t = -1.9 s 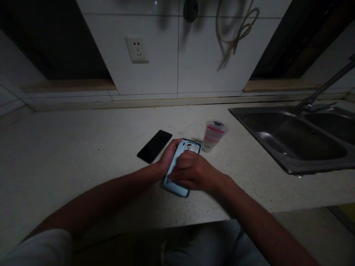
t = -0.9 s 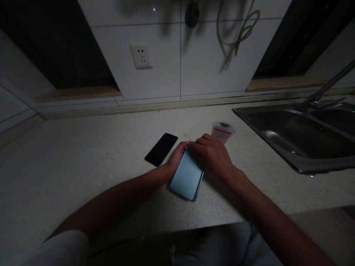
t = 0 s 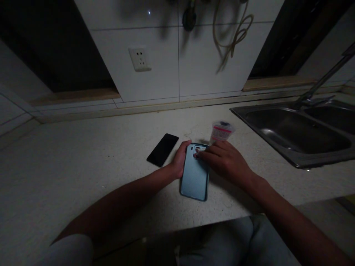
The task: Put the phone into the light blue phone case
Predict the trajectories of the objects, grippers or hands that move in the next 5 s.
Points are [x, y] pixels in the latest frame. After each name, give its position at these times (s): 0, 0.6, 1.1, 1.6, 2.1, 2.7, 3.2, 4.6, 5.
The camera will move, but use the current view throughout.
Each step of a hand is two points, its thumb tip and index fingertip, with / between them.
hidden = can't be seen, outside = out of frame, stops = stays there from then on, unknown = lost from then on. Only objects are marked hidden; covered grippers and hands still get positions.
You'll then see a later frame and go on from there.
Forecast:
light blue phone case: [195, 171] [193, 166] [204, 167] [193, 164] [199, 165] [197, 168] [203, 180] [201, 182] [201, 182]
white smartphone with black screen: [163, 150] [163, 150] [163, 150] [163, 150] [163, 150] [163, 150] [163, 150] [172, 147] [182, 153]
small white wipe: [196, 155] [205, 156] [214, 157] [197, 150] [207, 139] [204, 136] [195, 148] [189, 152] [186, 146]
right hand: [203, 157]/[199, 156] [187, 174]/[183, 175] [218, 155]/[213, 151] [193, 138]/[191, 140] [205, 135]/[203, 136] [208, 137]/[203, 137] [199, 148]/[193, 146] [192, 152]/[188, 152] [194, 144]/[189, 142]

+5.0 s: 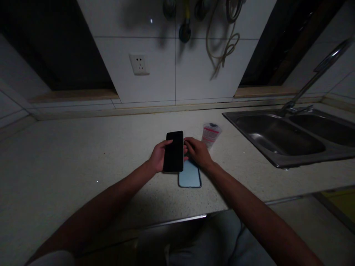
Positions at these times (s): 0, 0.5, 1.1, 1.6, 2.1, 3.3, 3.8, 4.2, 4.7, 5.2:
white smartphone with black screen: [174, 151] [179, 156] [178, 154] [177, 152] [179, 154] [172, 152] [168, 151] [173, 151] stops
small white wipe: [178, 146] [174, 138] [177, 147] [172, 150] [178, 138] [168, 136] [178, 127] [179, 129] [169, 137] [184, 138]
left hand: [172, 142]/[183, 142] [170, 134]/[186, 144] [171, 137]/[185, 143] [170, 138]/[183, 143] [173, 139]/[185, 143] [176, 139]/[183, 142] [168, 135]/[183, 149] [169, 134]/[187, 141] [171, 136]/[185, 137] [171, 137]/[188, 139]
right hand: [185, 144]/[181, 143] [178, 147]/[171, 143] [180, 157]/[175, 153] [171, 166]/[165, 160] [180, 153]/[176, 143] [171, 155]/[165, 139] [173, 139]/[177, 127] [178, 139]/[180, 128] [169, 156]/[167, 145] [179, 159]/[180, 146]

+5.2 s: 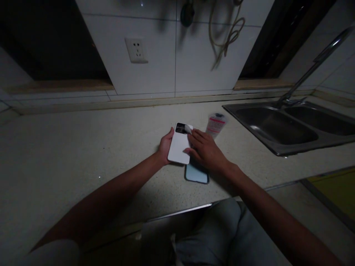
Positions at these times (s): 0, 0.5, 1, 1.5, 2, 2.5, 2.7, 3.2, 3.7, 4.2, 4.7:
small white wipe: [189, 129] [180, 119] [174, 152] [173, 127] [176, 155] [186, 128] [177, 120] [167, 148] [179, 142] [177, 127] hidden
left hand: [174, 129]/[192, 130] [175, 129]/[189, 133] [170, 128]/[186, 129] [175, 128]/[191, 129] [170, 129]/[187, 130] [175, 130]/[191, 134] [176, 130]/[191, 135] [167, 128]/[188, 130] [172, 131]/[186, 130] [173, 130]/[184, 131] [171, 125]/[191, 128]
right hand: [185, 151]/[185, 138] [174, 137]/[176, 124] [179, 171]/[173, 160] [169, 149]/[171, 133] [181, 175]/[174, 163] [181, 146]/[181, 130] [174, 140]/[174, 126] [172, 167]/[166, 158] [182, 156]/[180, 151] [173, 139]/[175, 132] [177, 141]/[180, 130]

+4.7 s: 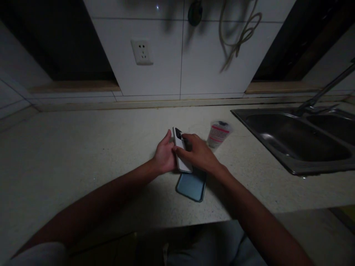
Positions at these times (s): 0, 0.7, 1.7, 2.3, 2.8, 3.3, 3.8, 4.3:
light blue phone case: [192, 183] [192, 183] [198, 176] [186, 169] [186, 161] [184, 156] [183, 149] [181, 146]
white smartphone with black screen: [183, 150] [188, 144] [189, 170] [186, 166] [187, 160] [184, 153] [183, 147] [181, 144]
left hand: [171, 131]/[192, 135] [188, 141]/[186, 135] [196, 163]/[189, 152] [192, 156]/[184, 154] [181, 136]/[180, 144] [175, 132]/[172, 139] [171, 128]/[168, 136] [175, 134]/[170, 136]
right hand: [175, 148]/[180, 137] [193, 136]/[190, 131] [203, 167]/[202, 169] [193, 160]/[196, 164] [185, 155]/[188, 148] [183, 162]/[185, 152] [184, 163]/[187, 152] [187, 155]/[189, 152]

